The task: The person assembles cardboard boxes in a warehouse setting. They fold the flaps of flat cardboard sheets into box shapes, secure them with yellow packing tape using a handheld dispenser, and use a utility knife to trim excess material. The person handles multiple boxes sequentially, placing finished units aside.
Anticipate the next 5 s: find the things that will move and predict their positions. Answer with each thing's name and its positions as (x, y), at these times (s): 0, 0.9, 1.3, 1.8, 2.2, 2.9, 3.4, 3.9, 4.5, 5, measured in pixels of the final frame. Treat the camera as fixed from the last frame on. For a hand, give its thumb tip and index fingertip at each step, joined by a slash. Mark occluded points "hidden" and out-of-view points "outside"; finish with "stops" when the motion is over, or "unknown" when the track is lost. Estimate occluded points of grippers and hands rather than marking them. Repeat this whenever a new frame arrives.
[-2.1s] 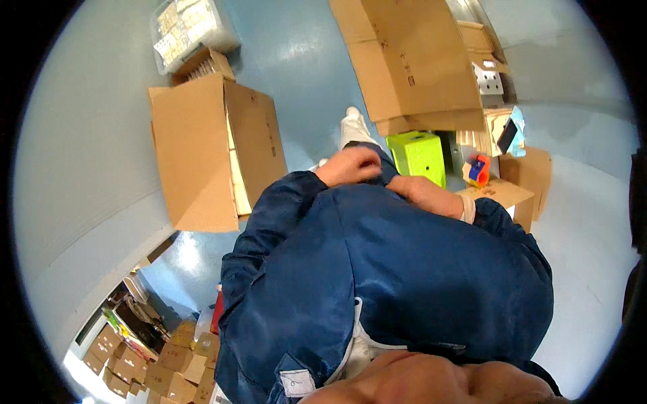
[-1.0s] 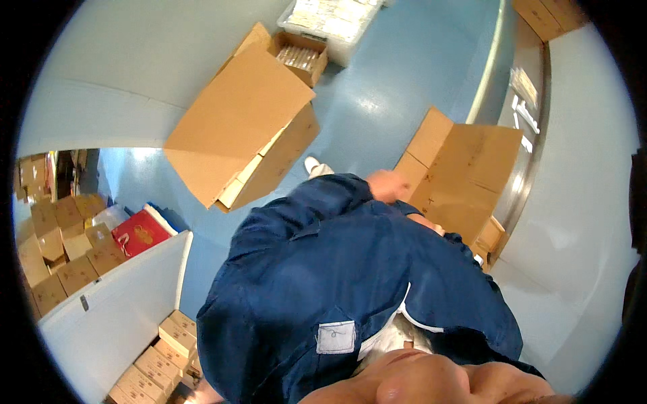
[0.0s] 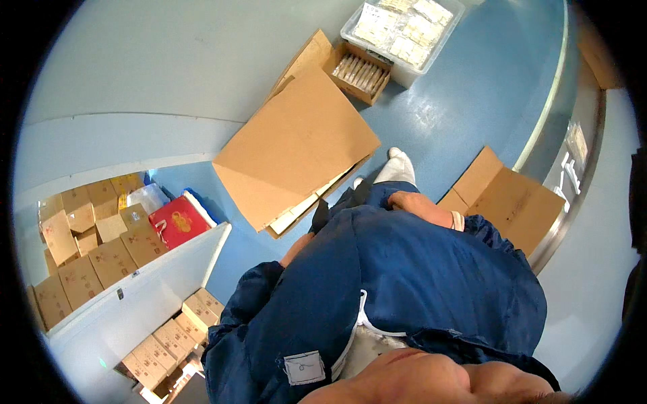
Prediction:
flat cardboard sheet with yellow tape on one side: (297, 147) (297, 147) (297, 147) (297, 147) (297, 147) (286, 159) (305, 159) (291, 161) (299, 160) (298, 162)
black folding utility knife: hidden hidden hidden hidden (300, 265) hidden hidden hidden (289, 107) (290, 109)
left hand: (321, 232)/(326, 233) (378, 194)/(379, 196) (383, 210)/(384, 210) (399, 246)/(397, 243) (310, 278)/(295, 272) (252, 221)/(246, 226) (280, 230)/(274, 233) (263, 216)/(247, 217) (252, 151)/(243, 147) (251, 153)/(239, 149)
right hand: (393, 211)/(395, 208) (432, 146)/(433, 146) (433, 149)/(430, 146) (423, 153)/(423, 146) (367, 144)/(358, 147) (366, 113)/(368, 110) (385, 109)/(386, 107) (343, 98)/(335, 90) (290, 103)/(281, 101) (290, 103)/(279, 101)

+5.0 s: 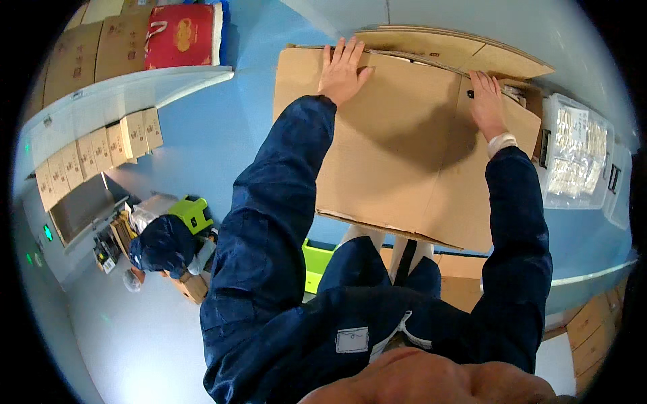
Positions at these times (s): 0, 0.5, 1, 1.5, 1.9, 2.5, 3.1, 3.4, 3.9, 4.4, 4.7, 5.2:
flat cardboard sheet with yellow tape on one side: (402, 143) (393, 156) (394, 145) (393, 141) (403, 144) (408, 143) (404, 141) (415, 145) (398, 140) (393, 142) (395, 137) (422, 141)
black folding utility knife: (471, 94) (480, 89) (480, 87) (470, 88) (463, 89) (459, 89) (482, 173) hidden hidden hidden hidden (504, 185)
left hand: (367, 67)/(358, 43) (276, 189)/(273, 185) (291, 192)/(282, 184) (290, 193)/(280, 185) (307, 184)/(280, 171) (307, 184)/(271, 171) (306, 181)/(273, 163) (303, 177)/(277, 161) (248, 163)/(243, 164) (274, 157)/(258, 152) (269, 159)/(255, 151) (460, 81)/(466, 58)
right hand: (480, 91)/(473, 70) (486, 86)/(477, 65) (485, 87)/(476, 65) (478, 86)/(471, 67) (472, 86)/(468, 68) (470, 86)/(470, 66) (483, 164)/(474, 167) (525, 192)/(526, 187) (507, 185)/(507, 180) (505, 180)/(506, 175) (505, 181)/(504, 177) (502, 186)/(505, 182)

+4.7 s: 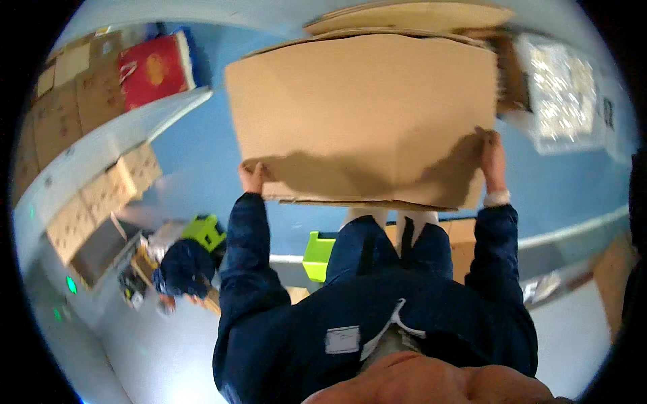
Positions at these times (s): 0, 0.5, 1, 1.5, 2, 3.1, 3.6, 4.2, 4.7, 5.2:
flat cardboard sheet with yellow tape on one side: (366, 117) (394, 115) (412, 115) (410, 117) (415, 119) (369, 119) (340, 53) (383, 120) (406, 115) (400, 122)
black folding utility knife: hidden (488, 139) (480, 139) (478, 137) (479, 147) (513, 177) (595, 138) (502, 112) stops
left hand: (260, 164)/(247, 160) (411, 47)/(411, 23) (458, 57)/(472, 43) (457, 57)/(464, 47) (462, 46)/(466, 47) (258, 193)/(259, 193) (117, 220)/(127, 210) (260, 69)/(253, 57) (432, 58)/(428, 31) (453, 64)/(446, 36)
right hand: (488, 135)/(487, 131) (485, 140)/(489, 136) (480, 142)/(481, 137) (477, 140)/(479, 136) (477, 149)/(479, 141) (505, 151)/(502, 149) (584, 109)/(577, 102) (495, 107)/(496, 109) stops

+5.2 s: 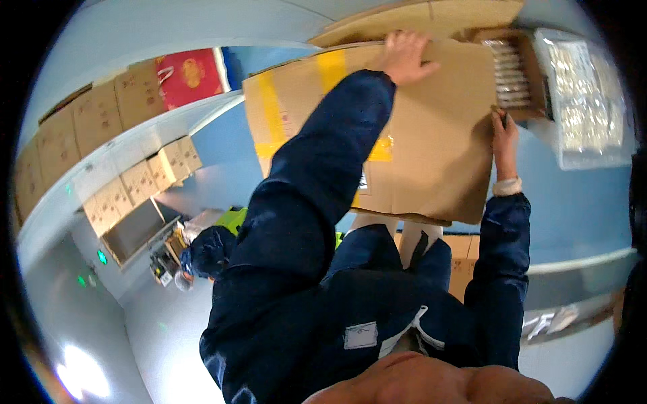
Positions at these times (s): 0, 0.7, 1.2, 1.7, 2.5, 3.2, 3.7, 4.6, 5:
flat cardboard sheet with yellow tape on one side: (379, 131) (377, 122) (381, 120) (385, 119) (361, 125) (361, 125) (387, 119) stops
black folding utility knife: (502, 118) (491, 117) (490, 116) (491, 117) (471, 128) (407, 161) (491, 123) (492, 91) (474, 77)
left hand: (436, 65)/(427, 36) (429, 60)/(422, 36) (447, 62)/(458, 40) (452, 62)/(455, 41) (470, 125)/(467, 122) (405, 132)/(404, 134) (444, 44)/(455, 34) (444, 39)/(459, 46) (452, 51)/(465, 49)
right hand: (493, 112)/(492, 111) (482, 110)/(483, 109) (481, 110)/(483, 110) (479, 110)/(479, 112) (481, 127)/(479, 117) (414, 176)/(423, 159) (481, 128)/(484, 121) (491, 101)/(493, 96) (476, 91)/(480, 92)

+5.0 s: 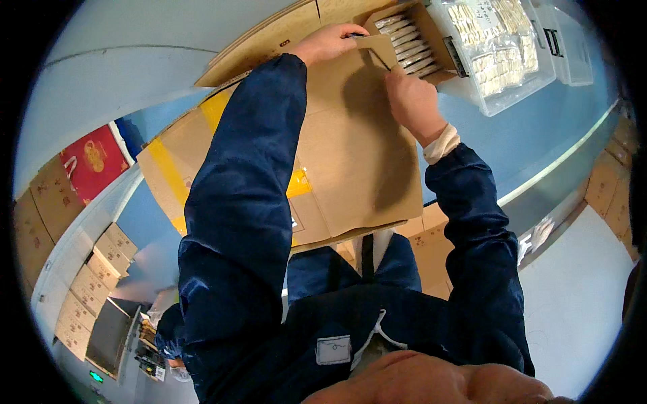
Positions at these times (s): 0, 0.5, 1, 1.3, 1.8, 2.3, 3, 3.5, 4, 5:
flat cardboard sheet with yellow tape on one side: (298, 146) (298, 148) (296, 151) (296, 151) (295, 150) (295, 153) (300, 152) (287, 154) (256, 171) (247, 176)
black folding utility knife: (387, 67) (376, 55) (375, 50) (377, 64) (389, 110) (399, 165) (407, 215) (402, 223) (313, 184) (380, 139)
left hand: (355, 45)/(368, 38) (356, 42)/(370, 33) (357, 40)/(369, 32) (361, 42)/(372, 35) (361, 42)/(371, 32) (360, 41)/(371, 31) (360, 40)/(371, 31) (369, 40)/(381, 30) (297, 59)/(299, 45) (154, 146)/(153, 131)
right hand: (393, 81)/(398, 80) (384, 75)/(387, 73) (383, 69)/(386, 75) (382, 84)/(387, 84) (390, 130)/(394, 132) (401, 181)/(405, 184) (409, 230)/(411, 231) (392, 234)/(395, 236) (320, 192)/(317, 179) (382, 155)/(385, 134)

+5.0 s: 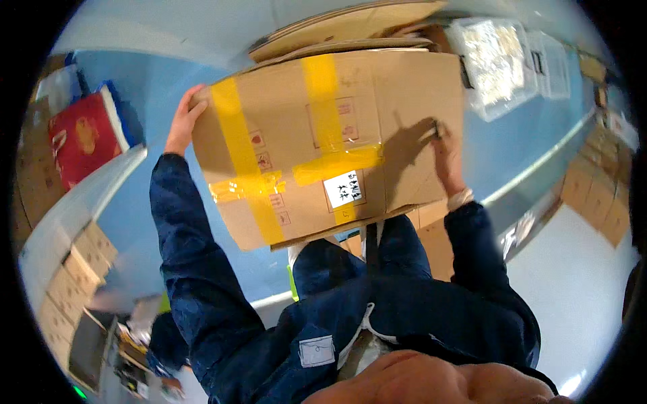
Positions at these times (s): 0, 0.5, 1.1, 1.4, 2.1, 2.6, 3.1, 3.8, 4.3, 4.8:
flat cardboard sheet with yellow tape on one side: (334, 143) (324, 136) (325, 140) (321, 141) (313, 141) (305, 139) (302, 141) (299, 140) (303, 141) (307, 142)
black folding utility knife: (437, 131) (457, 121) (465, 140) (464, 138) (412, 64) (239, 74) (231, 79) (222, 79) (232, 102) hidden
left hand: (207, 102)/(207, 86) (201, 106)/(195, 86) (207, 98)/(215, 86) (209, 96)/(216, 88) (211, 100)/(212, 87) (214, 104)/(215, 89) (215, 104)/(217, 87) (219, 102)/(220, 85) (219, 101)/(220, 86) (211, 102)/(210, 88)
right hand: (438, 144)/(440, 127) (456, 122)/(453, 130) (464, 123)/(461, 130) (464, 119)/(461, 128) (406, 77)/(399, 71) (238, 79)/(241, 74) (231, 82)/(235, 76) (225, 80)/(230, 74) (232, 114)/(239, 113) (321, 69)/(318, 68)

